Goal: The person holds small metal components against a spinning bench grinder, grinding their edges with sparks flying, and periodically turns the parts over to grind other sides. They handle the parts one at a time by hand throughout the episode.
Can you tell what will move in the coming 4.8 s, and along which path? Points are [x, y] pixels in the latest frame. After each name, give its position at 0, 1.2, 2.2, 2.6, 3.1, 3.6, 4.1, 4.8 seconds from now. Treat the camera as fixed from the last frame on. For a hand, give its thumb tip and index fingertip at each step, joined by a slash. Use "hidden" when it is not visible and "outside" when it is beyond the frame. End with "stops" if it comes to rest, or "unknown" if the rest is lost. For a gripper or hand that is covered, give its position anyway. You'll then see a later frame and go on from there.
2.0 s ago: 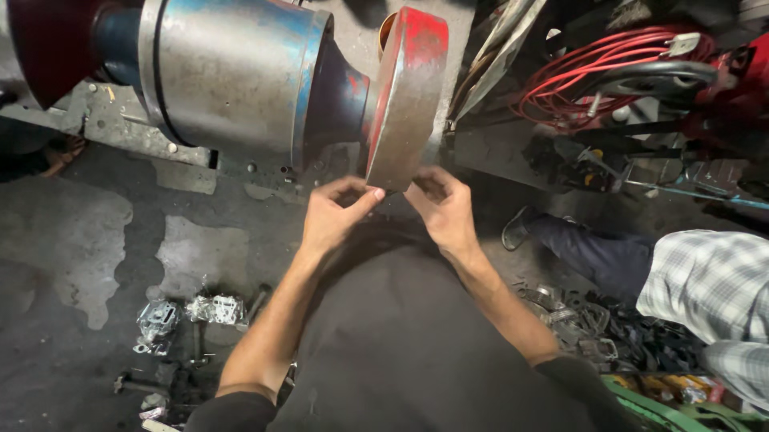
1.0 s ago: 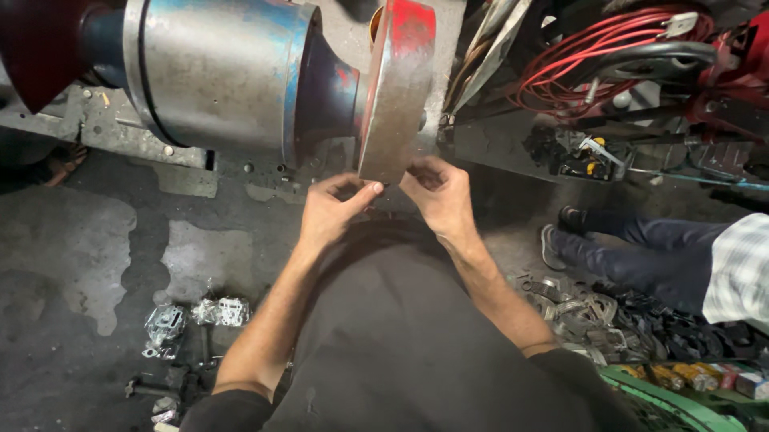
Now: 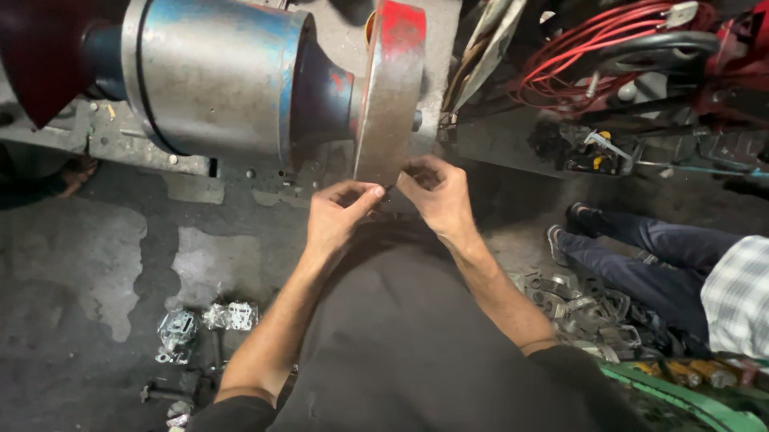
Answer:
small dark metal rocker arm: [390, 190] [398, 188] [400, 195] [390, 183] [402, 211] [398, 187] [392, 176] [401, 190]
left hand: [378, 192]/[377, 192] [383, 189]/[381, 191] [390, 200]/[391, 198] [378, 186]/[381, 182] [385, 226]/[379, 215] [388, 199]/[390, 193] [380, 184]/[382, 176] [392, 199]/[392, 194]
right hand: [401, 177]/[402, 170] [406, 174]/[405, 165] [409, 187]/[410, 178] [401, 178]/[403, 168] [414, 211]/[415, 204] [407, 178]/[408, 172] [404, 169]/[404, 161] [410, 180]/[410, 174]

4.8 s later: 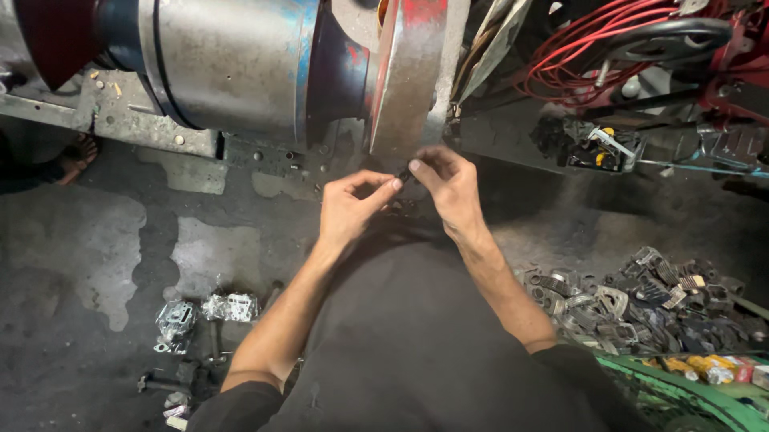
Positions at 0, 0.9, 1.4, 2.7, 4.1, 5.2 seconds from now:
left hand: [397, 183]/[396, 180] [390, 191]/[384, 183] [395, 179]/[397, 176] [386, 173]/[386, 167] stops

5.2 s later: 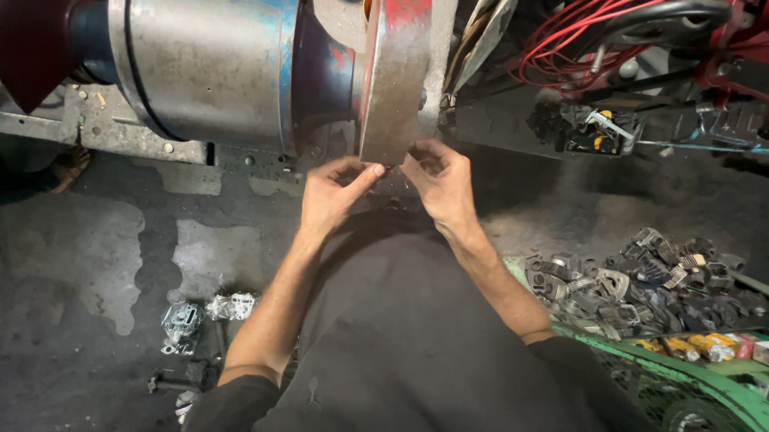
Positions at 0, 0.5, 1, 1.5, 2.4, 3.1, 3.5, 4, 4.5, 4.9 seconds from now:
small dark metal rocker arm: [392, 167] [397, 175] [392, 167] [397, 172] [388, 170] [395, 171] [389, 164] [404, 181] [397, 174] [383, 167]
left hand: [378, 170]/[377, 169] [387, 183]/[385, 179] [378, 171]/[377, 168] [381, 192]/[374, 183] [375, 173]/[371, 167] [384, 181]/[384, 177] [375, 169]/[373, 170] [388, 201]/[383, 189] [388, 184]/[387, 178] [369, 169]/[371, 166]
right hand: [402, 158]/[403, 150] [407, 166]/[407, 161] [401, 157]/[400, 149] [408, 172]/[407, 166] [403, 168]/[406, 159] [405, 163]/[403, 155] [403, 157]/[399, 149] [414, 183]/[414, 177] [405, 163]/[405, 159] [397, 166]/[398, 159]

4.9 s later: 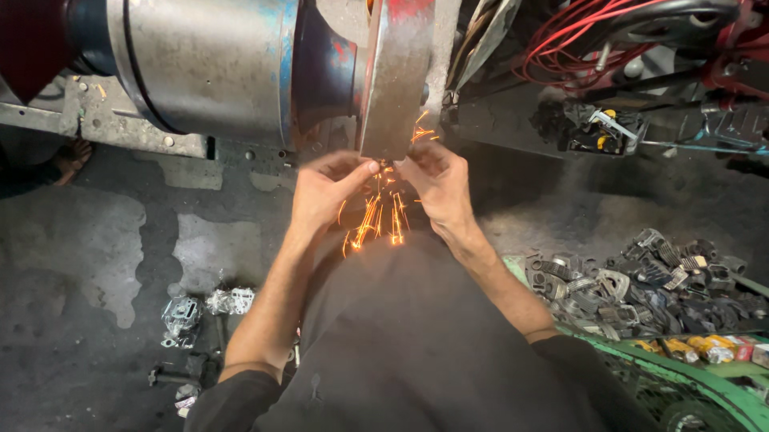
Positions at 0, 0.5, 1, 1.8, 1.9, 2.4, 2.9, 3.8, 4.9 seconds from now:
small dark metal rocker arm: [386, 164] [420, 192] [396, 167] [407, 183] [407, 184] [395, 164] [392, 159] [393, 159] [397, 163]
left hand: [372, 166]/[373, 163] [399, 215]/[396, 203] [387, 177]/[388, 172] [387, 202]/[381, 192] [388, 203]/[382, 192] [384, 177]/[385, 169] [381, 164]/[379, 156] [382, 169]/[382, 162] [387, 176]/[388, 171]
right hand: [400, 163]/[400, 157] [428, 197]/[430, 188] [405, 156]/[406, 151] [416, 185]/[415, 173] [418, 185]/[417, 175] [405, 156]/[403, 150] [405, 153]/[405, 144] [405, 153]/[403, 145] [405, 156]/[405, 151]

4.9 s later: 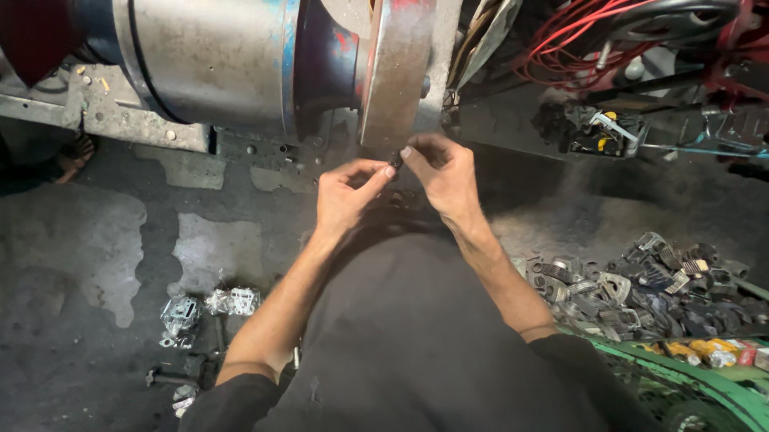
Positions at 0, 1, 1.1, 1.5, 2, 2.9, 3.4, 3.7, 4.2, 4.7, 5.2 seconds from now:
small dark metal rocker arm: [398, 161] [408, 169] [405, 165] [397, 158] [402, 166] [396, 155] [411, 178] [399, 166] [394, 156] [408, 172] [397, 156]
left hand: [388, 173]/[389, 168] [397, 182]/[392, 173] [398, 174]/[397, 169] [386, 168]/[385, 161] [386, 180]/[380, 169] [381, 164]/[381, 157] [394, 197]/[384, 188] [390, 173]/[390, 166] [382, 163]/[382, 155] [394, 188]/[384, 181] [387, 167]/[385, 159]
right hand: [406, 153]/[407, 149] [419, 163]/[419, 159] [415, 156]/[417, 152] [408, 150]/[407, 143] [413, 167]/[412, 161] [405, 148]/[405, 141] [421, 176]/[419, 169] [411, 159]/[414, 156] [408, 149]/[406, 141] [419, 170]/[417, 169] [407, 148]/[407, 142]

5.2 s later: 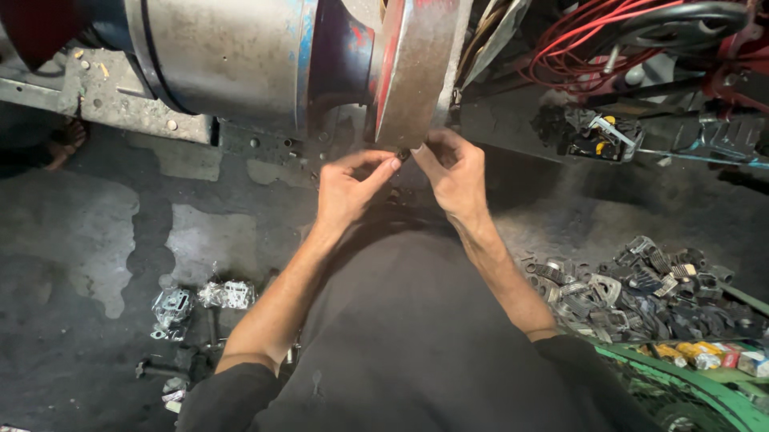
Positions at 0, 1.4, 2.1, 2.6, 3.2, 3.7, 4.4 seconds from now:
small dark metal rocker arm: [404, 154] [401, 152] [411, 173] [405, 160] [396, 155] [415, 176] [404, 176]
left hand: [393, 164]/[391, 156] [390, 160]/[388, 153] [399, 187]/[393, 174] [395, 171]/[392, 164] [384, 161]/[381, 156] [401, 191]/[390, 182] [396, 197]/[385, 187]
right hand: [414, 145]/[414, 140] [414, 145]/[414, 139] [425, 174]/[423, 169] [413, 152]/[413, 149] [411, 148]/[408, 137] [414, 184]/[411, 175] [411, 189]/[411, 160]

